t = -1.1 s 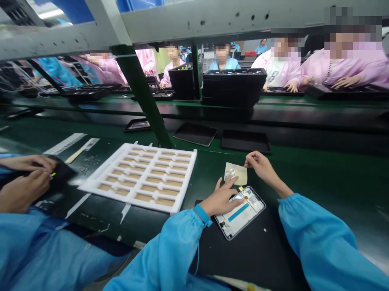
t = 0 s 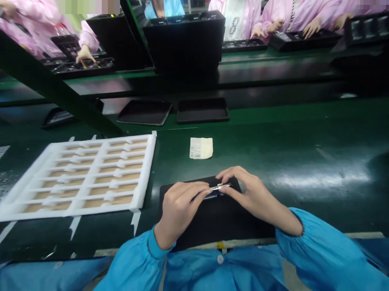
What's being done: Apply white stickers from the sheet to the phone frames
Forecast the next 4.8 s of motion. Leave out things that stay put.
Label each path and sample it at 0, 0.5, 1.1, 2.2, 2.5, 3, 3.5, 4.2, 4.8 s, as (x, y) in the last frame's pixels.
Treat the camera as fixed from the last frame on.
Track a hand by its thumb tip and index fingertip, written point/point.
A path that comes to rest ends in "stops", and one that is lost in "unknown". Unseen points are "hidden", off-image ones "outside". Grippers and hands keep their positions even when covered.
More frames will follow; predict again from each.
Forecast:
phone frame with blue strip: (213, 192) (219, 191) (198, 189) (171, 184) (173, 189) (163, 201) (156, 202) (163, 209) (61, 195)
left hand: (207, 190)/(210, 189) (214, 191)/(216, 190) (203, 188)/(212, 186) (195, 170)/(199, 170) (193, 181)/(200, 176) (188, 198)/(192, 193) (187, 199)/(191, 195) (187, 201)/(193, 198) (52, 191)/(58, 188)
right hand: (221, 187)/(221, 184) (227, 191)/(221, 193) (218, 176)/(212, 170) (192, 134)/(193, 136) (198, 160)/(208, 152) (200, 193)/(197, 187) (198, 197)/(193, 193) (203, 201)/(194, 193) (219, 170)/(219, 168)

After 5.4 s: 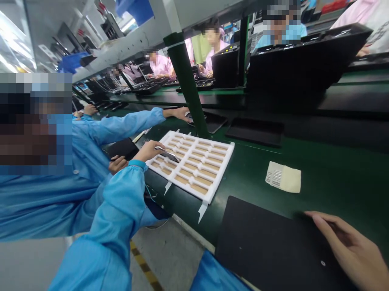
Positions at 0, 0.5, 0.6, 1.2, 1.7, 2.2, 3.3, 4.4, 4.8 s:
phone frame with blue strip: (167, 154) (124, 143) (124, 143) (124, 143) (124, 143) (124, 143) (124, 143) hidden hidden
left hand: (164, 152)/(164, 150) (284, 203)/(283, 187) (288, 203)/(286, 185) (279, 201)/(284, 186) (280, 201)/(284, 188) (278, 200)/(283, 188) (280, 199)/(281, 186) (276, 198)/(281, 190) (281, 198)/(285, 192)
right hand: (312, 216)/(307, 216) (309, 215)/(305, 214) (311, 214)/(306, 212) (284, 183)/(279, 181) (284, 186)/(281, 184) (296, 182)/(292, 181) (292, 184)/(290, 177) outside outside

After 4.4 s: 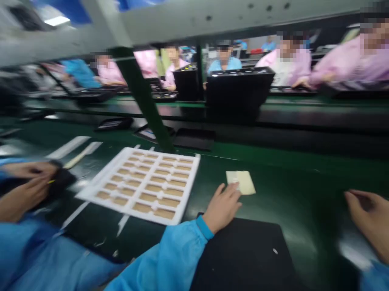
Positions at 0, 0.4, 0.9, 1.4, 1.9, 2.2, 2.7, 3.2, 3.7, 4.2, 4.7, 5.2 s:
phone frame with blue strip: hidden outside (319, 209) (252, 215) (249, 230) (243, 230) (243, 229) (242, 229) (251, 226) (262, 227) (264, 231) (264, 233)
shallow black tray: hidden outside outside outside (264, 145) (245, 145) stops
left hand: (240, 204)/(243, 195) (244, 203)/(246, 197) (263, 219)/(262, 201) (246, 197)/(249, 204) (250, 213)/(246, 219) (247, 212)/(242, 216) (247, 211)/(245, 215) (247, 212)/(242, 217) (255, 223)/(252, 223) (263, 231)/(265, 229) (259, 228)/(263, 228) (259, 232)/(262, 234)
right hand: (357, 195)/(354, 197) outside (313, 224)/(338, 212) (369, 231)/outside (270, 158)/(268, 156) (247, 162)/(243, 160) (238, 178)/(235, 181) (250, 161)/(250, 166) (276, 215)/(280, 216) (274, 232)/(271, 216) (282, 237)/(280, 235) (288, 246)/(275, 237)

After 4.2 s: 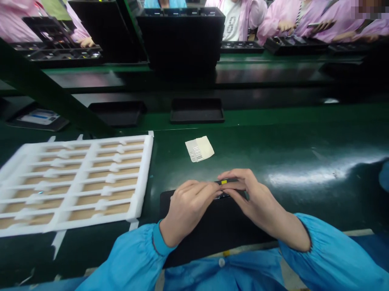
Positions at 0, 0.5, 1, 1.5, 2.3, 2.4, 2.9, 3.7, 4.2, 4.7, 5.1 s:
phone frame with blue strip: (218, 189) (220, 191) (221, 193) (222, 193) (223, 197) (223, 195) (202, 191) (196, 188) (196, 188) (205, 199) (199, 201)
left hand: (218, 192)/(221, 190) (216, 190)/(219, 190) (216, 194)/(219, 194) (219, 196)/(220, 198) (220, 196)/(220, 197) (217, 197)/(220, 196) (206, 176)/(209, 177) (200, 174)/(202, 176) (199, 174)/(201, 175) (197, 202)/(202, 197) (193, 205)/(196, 202)
right hand: (227, 189)/(223, 177) (235, 190)/(233, 190) (240, 195)/(228, 194) (244, 197)/(226, 193) (242, 202)/(226, 197) (241, 201)/(226, 196) (201, 151)/(200, 153) (192, 151)/(192, 154) (195, 143)/(199, 144) (212, 189)/(209, 179) (208, 194)/(203, 196)

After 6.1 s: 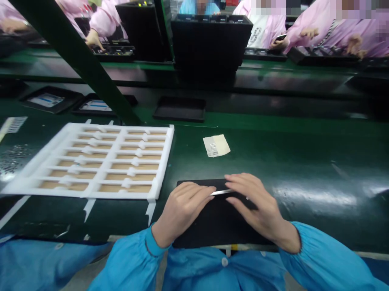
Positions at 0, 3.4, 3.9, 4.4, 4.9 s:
phone frame with blue strip: hidden hidden hidden (286, 177) (230, 181)
left hand: (210, 196)/(216, 191) (239, 186)/(243, 185) (237, 186)/(243, 187) (250, 189)/(246, 164) (227, 161)/(229, 161)

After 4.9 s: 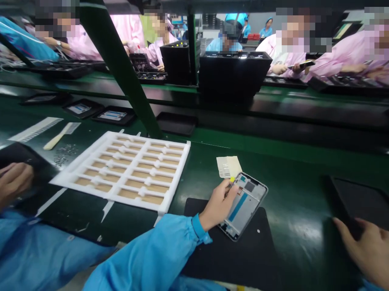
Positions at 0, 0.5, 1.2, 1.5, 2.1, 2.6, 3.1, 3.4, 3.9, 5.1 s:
phone frame with blue strip: (242, 207) (239, 208) (232, 213) (232, 214) (232, 214) (234, 213) (247, 213) (249, 216) (248, 216) (250, 221)
shallow black tray: (363, 210) (259, 140) (227, 130) stops
pale yellow sticker sheet: (229, 167) (229, 167) (231, 168) (230, 168) (232, 169) (230, 166) (238, 167) stops
left hand: (239, 185)/(242, 185) (239, 188)/(235, 196) (237, 195)/(231, 198) (238, 195)/(231, 198) (238, 195)/(232, 198) (241, 196)/(235, 198) (243, 212)/(244, 207) (243, 220)/(248, 217) (245, 215)/(246, 214) (247, 220)/(250, 221)
right hand: (340, 218)/(351, 204) (261, 153)/(259, 150) (230, 160)/(228, 160) (227, 165)/(226, 167) (226, 168)/(229, 169) (241, 159)/(244, 158) (264, 214)/(260, 206) (252, 216)/(251, 212) (263, 219)/(261, 220) (264, 227)/(261, 226)

